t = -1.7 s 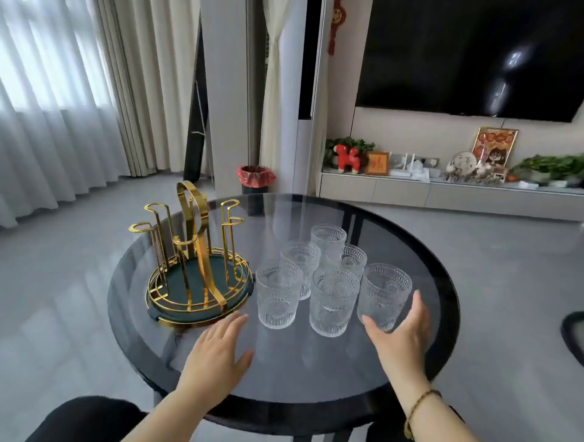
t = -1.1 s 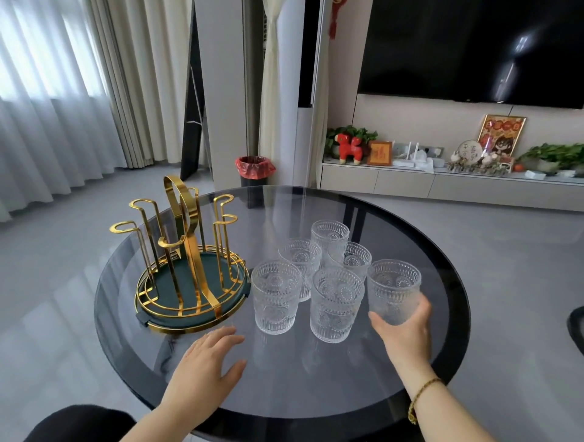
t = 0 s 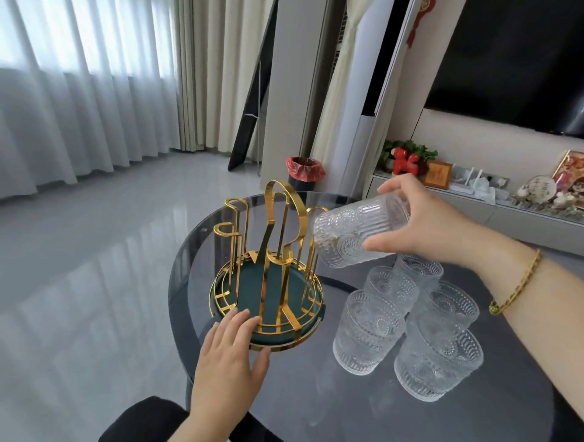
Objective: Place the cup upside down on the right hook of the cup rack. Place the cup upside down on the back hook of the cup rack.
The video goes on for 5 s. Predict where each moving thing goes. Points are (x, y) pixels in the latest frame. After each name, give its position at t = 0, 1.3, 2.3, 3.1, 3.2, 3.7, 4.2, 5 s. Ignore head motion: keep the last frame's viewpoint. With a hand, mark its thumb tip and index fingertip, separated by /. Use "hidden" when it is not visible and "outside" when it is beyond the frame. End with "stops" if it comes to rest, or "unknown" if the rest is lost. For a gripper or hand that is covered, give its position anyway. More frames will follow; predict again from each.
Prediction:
clear ribbed glass cup: (360, 231) (323, 264) stops
clear ribbed glass cup: (436, 359) (436, 359) (431, 353) (449, 345) (457, 324) (440, 215) (343, 179) (307, 219)
left hand: (267, 362)/(257, 326) (268, 369)/(258, 330) (331, 391)/(332, 357) (337, 348)/(322, 348) (338, 321)/(326, 308) (311, 282)/(296, 245) (301, 296)/(292, 259) (302, 308)/(297, 266)
right hand: (357, 245)/(372, 190) (311, 259)/(313, 209) (394, 371)/(456, 349) (425, 378)/(464, 345) (434, 362)/(468, 322) (443, 207)/(465, 186) (333, 169)/(354, 136) (294, 220)/(310, 193)

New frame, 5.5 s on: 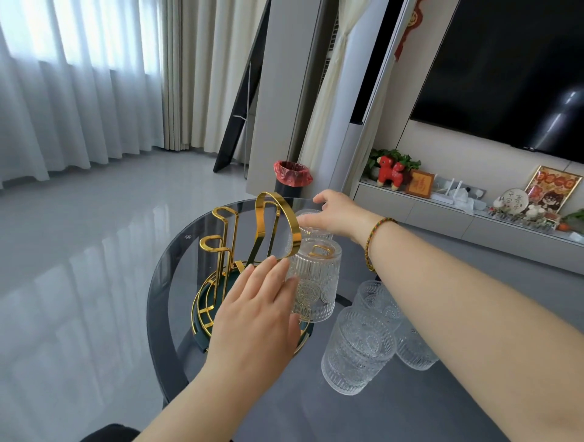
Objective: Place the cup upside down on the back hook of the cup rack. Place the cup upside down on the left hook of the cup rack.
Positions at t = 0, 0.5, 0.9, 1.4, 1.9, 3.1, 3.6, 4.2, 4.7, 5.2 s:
clear ribbed glass cup: (357, 351) (357, 351) (357, 351) (353, 349) (405, 334) (287, 178) (266, 212) (267, 227) stops
left hand: (289, 330)/(285, 289) (310, 361)/(307, 326) outside/(313, 419) (310, 413)/(315, 378) (246, 397)/(257, 359) (230, 332)/(194, 289) (231, 337)/(214, 292) (231, 334)/(209, 285) (244, 322)/(211, 287) (327, 400)/(314, 375)
right hand: (290, 219)/(311, 198) (379, 317)/(402, 294) (332, 386)/(378, 345) (322, 377)/(363, 351) (374, 382)/(376, 316) (278, 173)/(295, 145) (260, 210)/(264, 177) (261, 223)/(257, 189) (304, 215)/(302, 184) (455, 326)/(472, 307)

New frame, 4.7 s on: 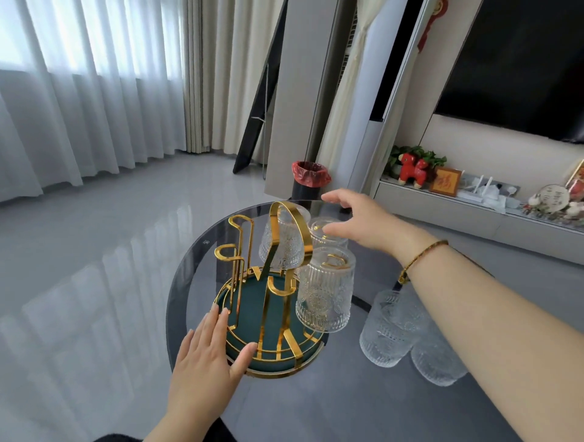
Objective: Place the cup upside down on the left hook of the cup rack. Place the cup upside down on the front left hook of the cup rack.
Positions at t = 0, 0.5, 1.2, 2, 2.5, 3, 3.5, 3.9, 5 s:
clear ribbed glass cup: (439, 357) (439, 357) (447, 342) (482, 259) (325, 131) (246, 185) (234, 237) (235, 245) (234, 236)
left hand: (256, 335)/(226, 296) (341, 418)/(328, 390) (373, 417)/(362, 364) (260, 379)/(250, 335) (240, 372)/(230, 302) (234, 364)/(228, 301) (242, 332)/(241, 345) (239, 357)/(234, 303) outside/(343, 406)
right hand: (318, 225)/(316, 192) (481, 344)/(500, 324) (416, 357)/(452, 348) (461, 294)/(496, 242) (321, 148)/(333, 90) (233, 192)/(233, 147) (229, 244)/(220, 204) (230, 248)/(219, 210) (421, 296)/(428, 257)

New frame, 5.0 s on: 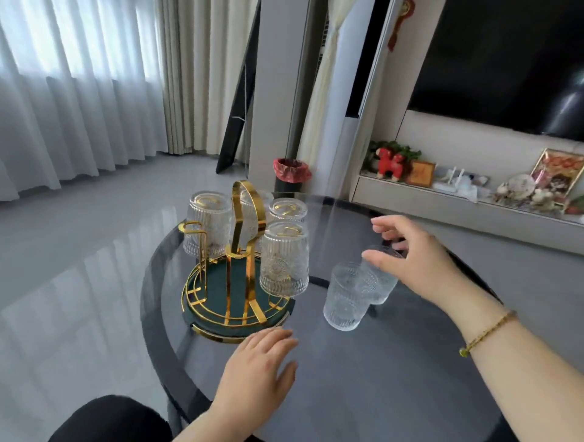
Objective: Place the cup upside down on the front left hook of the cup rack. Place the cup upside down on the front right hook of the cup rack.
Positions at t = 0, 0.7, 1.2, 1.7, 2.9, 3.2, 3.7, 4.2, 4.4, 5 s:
clear ribbed glass cup: (349, 296) (347, 295) (345, 295) (374, 270) (188, 242) (188, 252) (186, 253) (191, 252) stops
left hand: (297, 390)/(299, 359) (304, 350)/(305, 326) (283, 360)/(290, 344) (217, 343)/(219, 315) (221, 353)/(211, 320) (219, 350)/(209, 318) (219, 350)/(207, 317) (241, 373)/(245, 347) (288, 397)/(295, 366) (308, 338)/(307, 313)
right hand: (358, 254)/(363, 221) (324, 316)/(364, 290) (330, 322)/(354, 295) (386, 289)/(382, 256) (173, 244)/(169, 192) (175, 250)/(172, 207) (169, 247)/(168, 204) (205, 224)/(199, 186) (307, 252)/(305, 234) (352, 293)/(396, 278)

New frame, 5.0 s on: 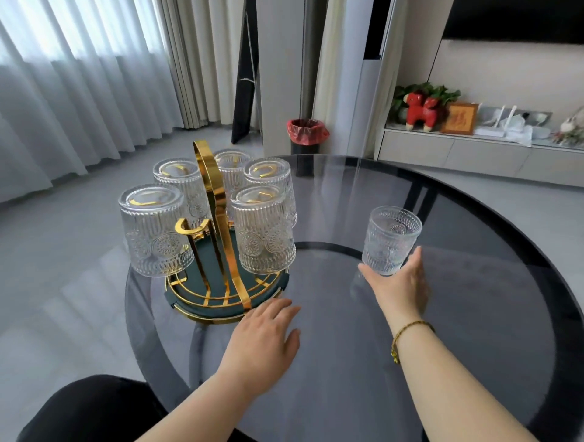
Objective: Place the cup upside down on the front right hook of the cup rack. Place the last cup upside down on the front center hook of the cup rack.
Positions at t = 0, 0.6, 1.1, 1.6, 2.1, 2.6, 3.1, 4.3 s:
clear ribbed glass cup: (391, 240) (385, 246) (352, 236) outside outside (4, 270) (37, 286) (171, 216)
gold cup rack with green base: (226, 269) (226, 269) (226, 269) (226, 269) (226, 269) (226, 269) (226, 269) (230, 237)
left hand: (302, 319)/(303, 290) (300, 319)/(302, 293) (275, 349)/(284, 326) (191, 328)/(186, 295) (197, 318)/(184, 281) (190, 324)/(184, 283) (188, 326)/(186, 284) (218, 281)/(209, 240)
right hand: (358, 264)/(414, 244) (363, 264)/(402, 251) (384, 263)/(408, 202) (247, 222)/(249, 148) (160, 226)/(156, 143) (164, 258)/(159, 184) (155, 250)/(168, 192) (196, 201)/(218, 161)

